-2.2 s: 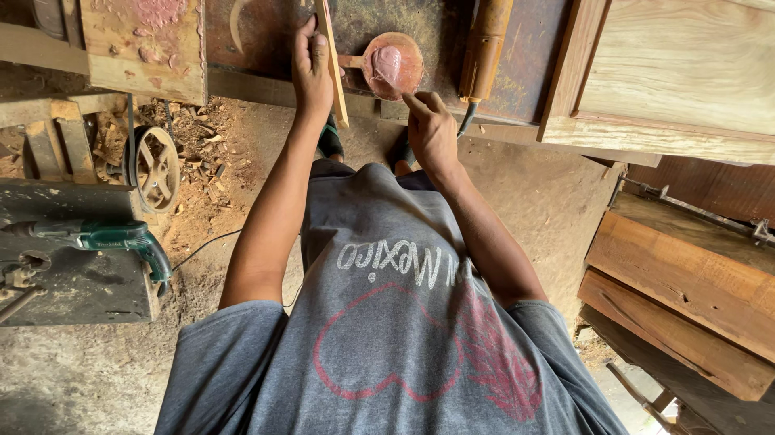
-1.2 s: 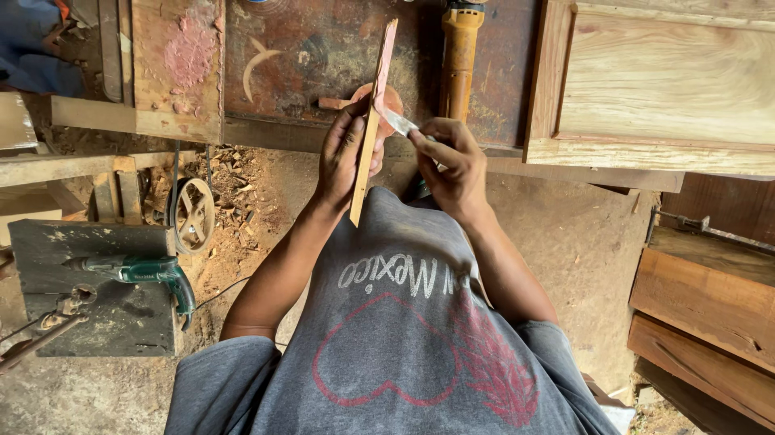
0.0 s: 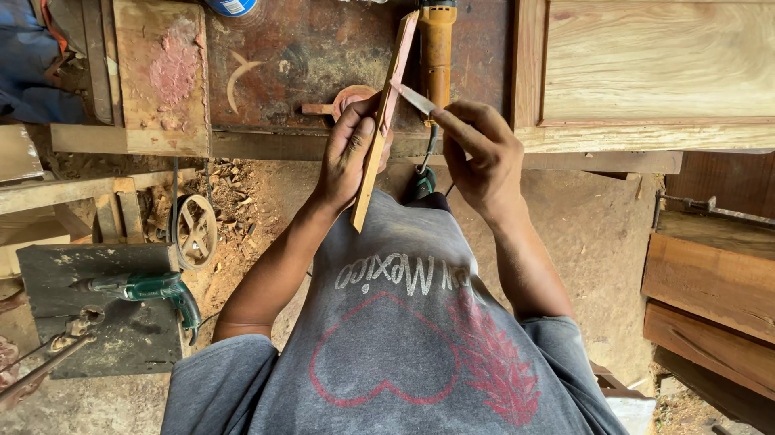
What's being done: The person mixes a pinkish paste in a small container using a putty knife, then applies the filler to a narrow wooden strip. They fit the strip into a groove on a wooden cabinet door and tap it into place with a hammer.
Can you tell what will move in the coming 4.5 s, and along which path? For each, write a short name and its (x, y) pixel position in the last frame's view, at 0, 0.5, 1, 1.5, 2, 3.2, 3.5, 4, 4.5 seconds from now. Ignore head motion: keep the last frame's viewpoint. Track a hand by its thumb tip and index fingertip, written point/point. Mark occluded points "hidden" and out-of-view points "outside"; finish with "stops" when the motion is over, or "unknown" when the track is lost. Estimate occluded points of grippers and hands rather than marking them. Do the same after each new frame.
narrow wooden strip: (385, 121) (382, 119) (386, 121) (380, 115) (378, 116) (373, 115) (366, 108) (365, 116) (359, 113)
metal putty knife: (427, 108) (403, 166) (409, 156) (411, 177) (392, 174) (384, 175) (374, 202) (372, 183) (356, 189)
left hand: (370, 125)/(388, 103) (366, 120)/(385, 98) (370, 123)/(388, 96) (364, 116)/(384, 95) (364, 114)/(383, 94) (359, 110)/(376, 89) (352, 108)/(369, 80) (346, 108)/(366, 85) (345, 106)/(362, 82)
right hand: (449, 136)/(435, 115) (418, 185)/(409, 173) (437, 173)/(424, 156) (430, 193)/(419, 179) (424, 196)/(410, 178) (429, 196)/(415, 181) (427, 214)/(406, 201) (415, 204)/(406, 192) (420, 202)/(402, 186)

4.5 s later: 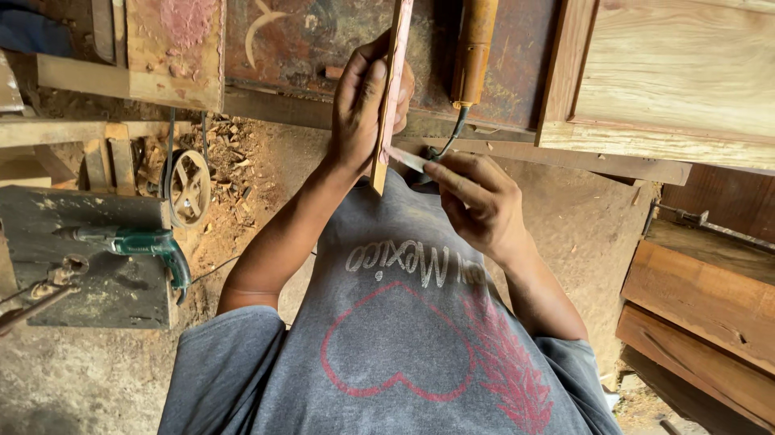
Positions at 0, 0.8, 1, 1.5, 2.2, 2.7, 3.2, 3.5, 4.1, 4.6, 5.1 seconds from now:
narrow wooden strip: (394, 77) (398, 79) (392, 78) (382, 76) (304, 73) (331, 69) (571, 89) (587, 54) (587, 66) (607, 69) (594, 67)
metal putty knife: (420, 164) (417, 158) (408, 172) (410, 190) (423, 113) (448, 82) (479, 92) stops
left hand: (380, 67)/(402, 42) (386, 69)/(406, 43) (380, 67)/(401, 38) (374, 61)/(394, 36) (289, 71)/(292, 48) (331, 77)/(329, 51) (539, 99)/(527, 93) (566, 58)/(552, 55) (544, 68)/(534, 68) (569, 88)/(560, 90) (565, 78)/(556, 75)
right hand: (445, 183)/(431, 164) (443, 174)/(429, 157) (437, 191)/(421, 173) (435, 202)/(418, 187) (424, 114)/(423, 108) (455, 91)/(454, 70) (618, 177)/(635, 163) (656, 184)/(669, 172) (699, 160)/(715, 143) (637, 75)/(678, 34) (681, 103)/(725, 68)

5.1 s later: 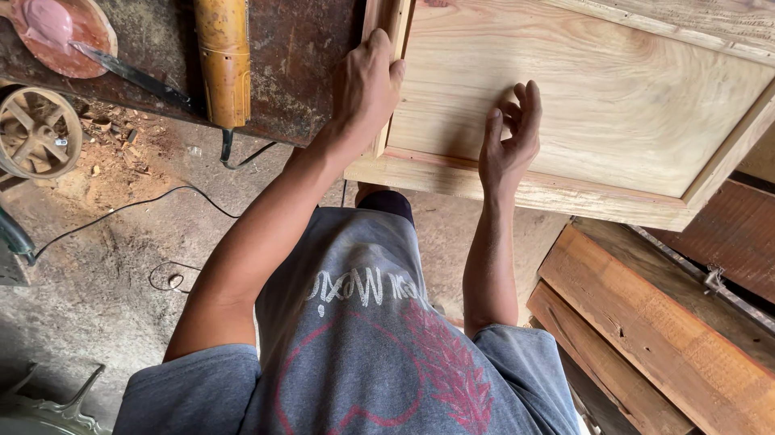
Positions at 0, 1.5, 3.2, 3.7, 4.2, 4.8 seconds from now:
narrow wooden strip: (395, 54) (400, 59) (447, 4) stops
left hand: (399, 60)/(387, 55) (405, 58)/(390, 39) outside unknown
right hand: (498, 112)/(533, 85) (499, 117)/(532, 89) (388, 144)/(392, 138) (400, 195)/(407, 189) (416, 181)/(426, 173) (432, 172)/(439, 164)

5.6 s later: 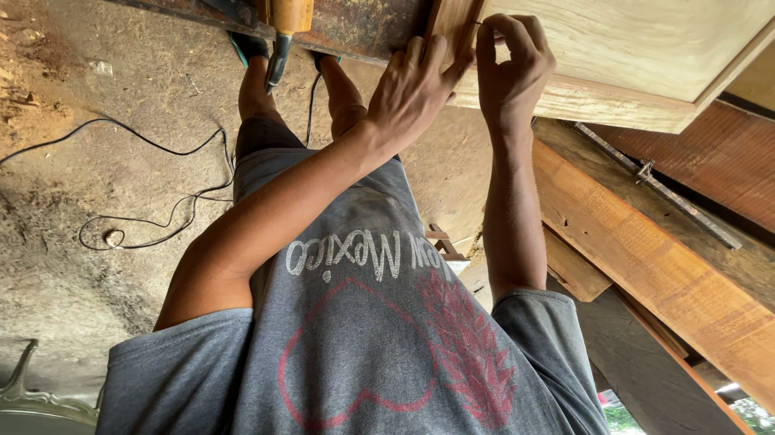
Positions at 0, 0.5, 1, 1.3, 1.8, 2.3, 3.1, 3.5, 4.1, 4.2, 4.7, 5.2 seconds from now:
narrow wooden strip: (476, 27) (475, 23) (473, 17) (477, 13) (478, 19) (479, 23) outside outside outside outside outside outside
left hand: (432, 70)/(473, 44) (434, 68)/(475, 42) (437, 64)/(476, 39) (434, 64)/(479, 37) (437, 63)/(478, 37) (441, 59)/(483, 37) outside outside outside outside outside outside
right hand: (485, 23)/(485, 26) (495, 25)/(492, 29) (486, 21)/(486, 22) (491, 22)/(492, 21) (492, 20)/(493, 18) (504, 33)/(515, 14) (537, 103)/(550, 90) (539, 99)/(550, 87) (514, 69)/(538, 51) (513, 45)/(540, 23) (473, 11)/outside (474, 16)/outside

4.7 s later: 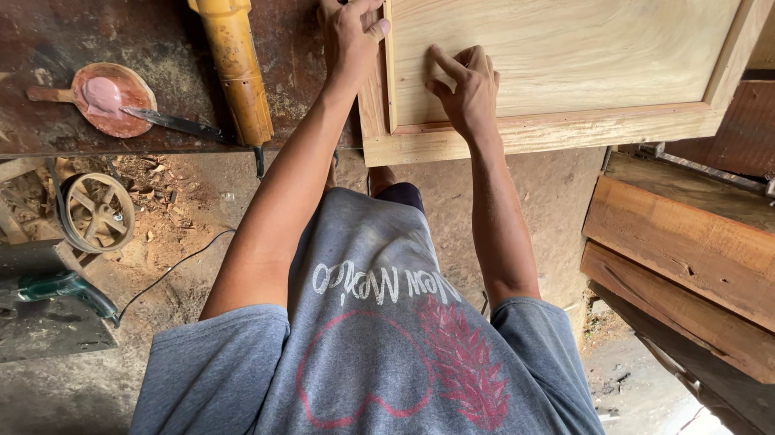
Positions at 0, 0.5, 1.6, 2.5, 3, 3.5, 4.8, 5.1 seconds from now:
narrow wooden strip: (389, 46) (396, 48) (405, 66) (366, 80) hidden hidden (345, 38) (348, 39)
left hand: (389, 24)/outside (388, 23)/outside (385, 63)/(335, 6) (360, 41)/(344, 13) unknown
right hand: (426, 87)/(434, 49) (429, 90)/(438, 51) (434, 84)/(447, 44) (497, 156)/(531, 143) (472, 148)/(514, 135) (453, 136)/(501, 116) (444, 139)/(493, 117) (445, 138)/(493, 113)

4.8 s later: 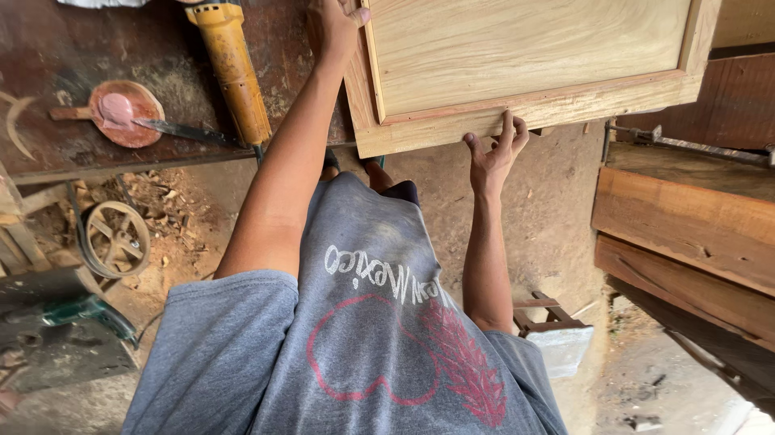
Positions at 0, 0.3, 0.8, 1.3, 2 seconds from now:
narrow wooden strip: (371, 46) (373, 46) (428, 61) stops
left hand: (365, 9)/(346, 0) (359, 15)/(339, 12) (355, 31)/(344, 17) (187, 97)/(185, 92) (415, 48)/(405, 38)
right hand: (462, 135)/(508, 109) (463, 134)/(507, 106) (470, 129)/(513, 103) (513, 132)/(554, 114) (606, 142)/(664, 126)

